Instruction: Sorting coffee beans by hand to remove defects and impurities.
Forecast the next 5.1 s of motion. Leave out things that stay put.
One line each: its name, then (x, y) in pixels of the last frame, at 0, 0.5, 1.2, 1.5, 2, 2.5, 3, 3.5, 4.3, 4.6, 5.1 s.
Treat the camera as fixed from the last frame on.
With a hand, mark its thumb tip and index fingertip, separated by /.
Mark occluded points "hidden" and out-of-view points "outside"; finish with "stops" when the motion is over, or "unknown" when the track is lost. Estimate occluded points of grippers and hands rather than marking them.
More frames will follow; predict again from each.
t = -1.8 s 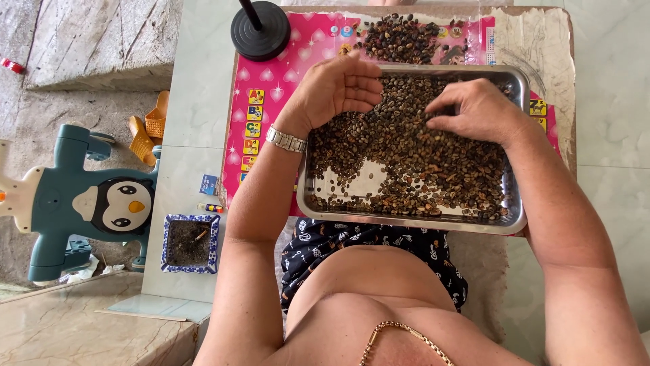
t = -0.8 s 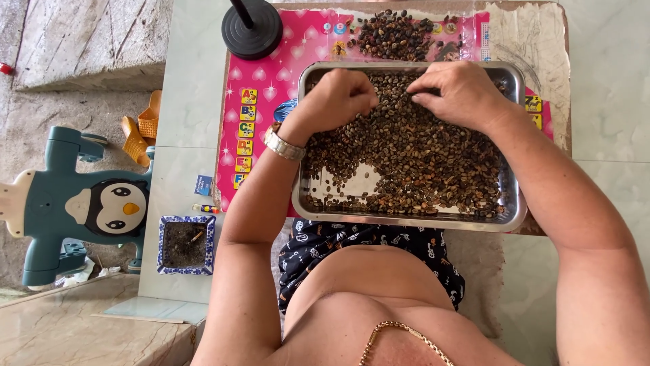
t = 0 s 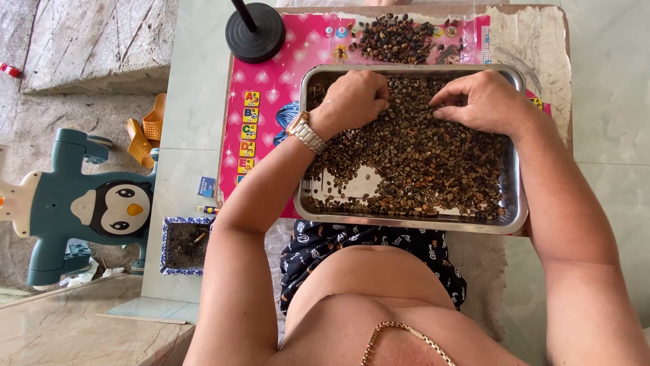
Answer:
left hand: (382, 101)/(382, 103) (356, 75)/(363, 81) (378, 104)/(369, 111) (377, 106)/(368, 113) (376, 106)/(368, 113) (376, 109)/(366, 116) (376, 129)/(383, 118) (374, 121)/(379, 119) (373, 147)/(379, 143) (392, 137)/(391, 136) (351, 112)/(353, 113)
right hand: (441, 117)/(434, 105) (446, 142)/(438, 128) (442, 90)/(438, 91) (431, 121)/(431, 113) (460, 80)/(451, 84) (442, 110)/(448, 107) (451, 96)/(442, 98) (426, 125)/(427, 125) (426, 135)/(422, 128) (422, 136)/(422, 134) (430, 110)/(428, 102)

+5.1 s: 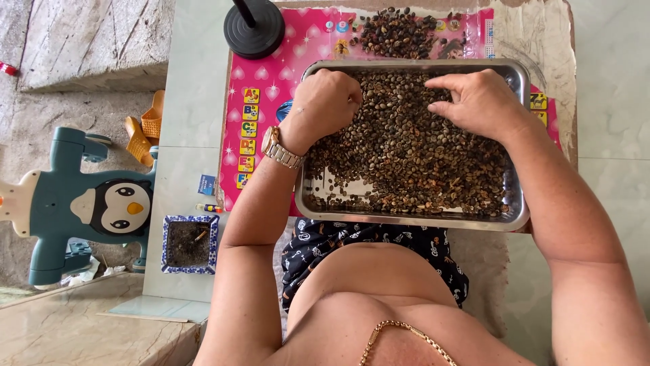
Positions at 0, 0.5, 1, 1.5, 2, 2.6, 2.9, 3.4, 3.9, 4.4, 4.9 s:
left hand: (354, 106)/(356, 106) (348, 118)/(354, 117) (355, 118)/(351, 120) (361, 117)/(355, 117) (366, 122)/(360, 118) (378, 112)/(372, 113) (380, 136)/(379, 122) (381, 123)/(380, 122) (348, 121)/(358, 114) (345, 71)/(348, 82) (349, 98)/(349, 102)
right hand: (435, 104)/(433, 96) (437, 118)/(435, 114) (434, 118)/(434, 113) (433, 118)/(434, 114) (432, 119)/(434, 114) (430, 118)/(433, 114) (411, 133)/(410, 112) (420, 126)/(423, 125) (420, 128)/(418, 118) (426, 113)/(428, 109) (430, 110)/(430, 105)

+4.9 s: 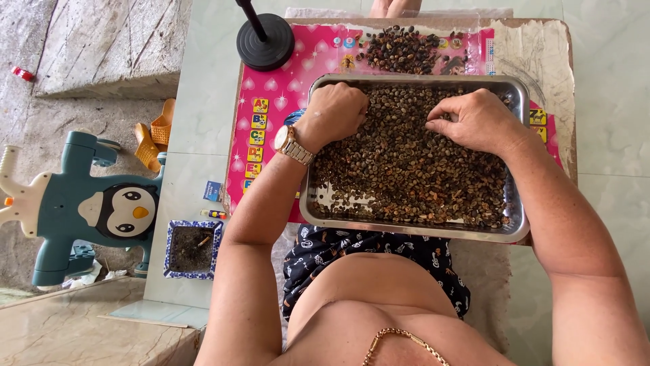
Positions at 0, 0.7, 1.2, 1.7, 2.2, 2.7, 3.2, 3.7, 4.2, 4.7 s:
left hand: (356, 112)/(356, 116) (411, 21)/(410, 27) (339, 162)/(349, 140) (379, 166)/(396, 162) (373, 201)/(373, 192) (376, 207)/(377, 199) (381, 210)/(383, 197) (382, 209)/(384, 197) (386, 188)/(392, 190) (393, 150)/(391, 151)
right hand: (433, 126)/(433, 122) outside/(423, 8) (463, 176)/(476, 131) (416, 179)/(413, 142) (467, 209)/(467, 192) (462, 197)/(461, 188) (450, 205)/(445, 185) (448, 204)/(444, 185) (444, 184)/(440, 177) (419, 163)/(424, 151)

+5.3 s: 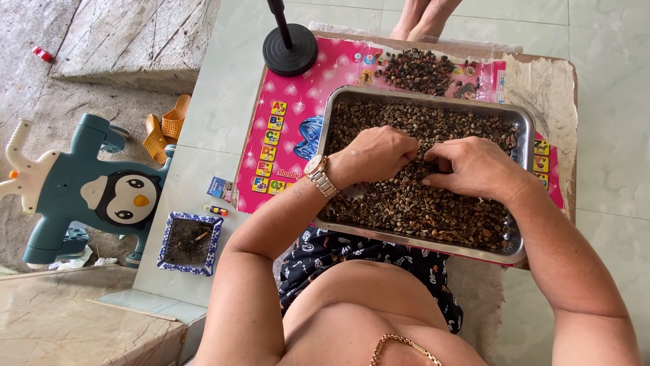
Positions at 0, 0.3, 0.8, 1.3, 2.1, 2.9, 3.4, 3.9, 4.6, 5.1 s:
left hand: (404, 158)/(402, 160) (406, 166)/(405, 167) (381, 153)/(385, 154) (365, 108)/(371, 110) (409, 139)/(411, 144) (392, 119)/(405, 113) (388, 139)/(399, 129) (402, 124)/(408, 126) (404, 140)/(406, 142) (403, 148)/(402, 149)
right hand: (427, 180)/(430, 165) (424, 182)/(429, 165) (437, 163)/(437, 154) (462, 135)/(462, 121) (439, 151)/(444, 134) (445, 145)/(450, 132) (441, 149)/(442, 140) (451, 134)/(450, 132) (498, 123)/(494, 120) (486, 124)/(484, 131)

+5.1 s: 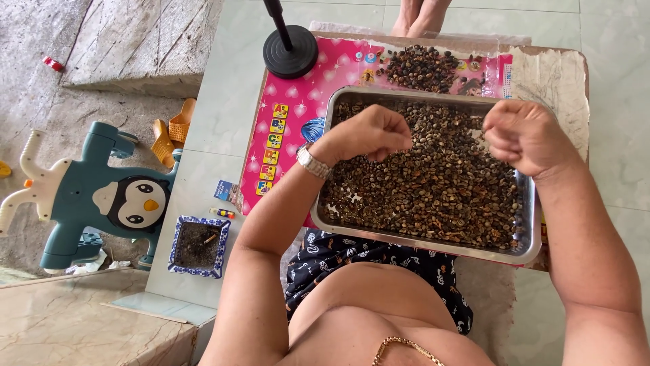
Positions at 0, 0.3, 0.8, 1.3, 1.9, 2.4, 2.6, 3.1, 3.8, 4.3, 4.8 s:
left hand: (407, 148)/(405, 149) (398, 194)/(402, 181) (375, 166)/(375, 171) (370, 184)/(370, 181) (389, 130)/(386, 130) (411, 136)/(407, 137) (414, 137)/(410, 138) (398, 87)/(401, 92) (359, 158)/(359, 158) (409, 128)/(412, 125) (395, 114)/(401, 114)
right hand: (491, 121)/(489, 128) (446, 196)/(439, 176) (448, 176)/(442, 172) (443, 170)/(439, 167) (449, 142)/(446, 134) (415, 134)/(412, 134) (419, 135)/(416, 137) (460, 68)/(451, 74) (481, 168)/(475, 151) (447, 127)/(435, 119) (438, 133)/(434, 133)

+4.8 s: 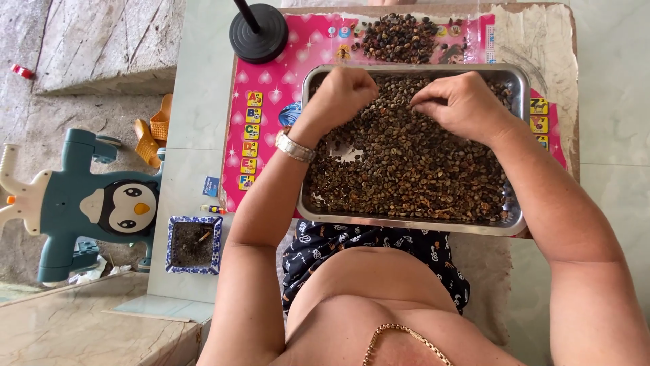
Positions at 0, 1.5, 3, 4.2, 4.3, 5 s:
left hand: (370, 93)/(376, 93) (388, 132)/(386, 128) (380, 124)/(370, 126) (377, 133)/(377, 128) stops
right hand: (417, 109)/(413, 109) (404, 127)/(403, 124) (399, 131)/(401, 119) (404, 119)/(406, 110) (405, 125)/(407, 118) (397, 129)/(423, 129)

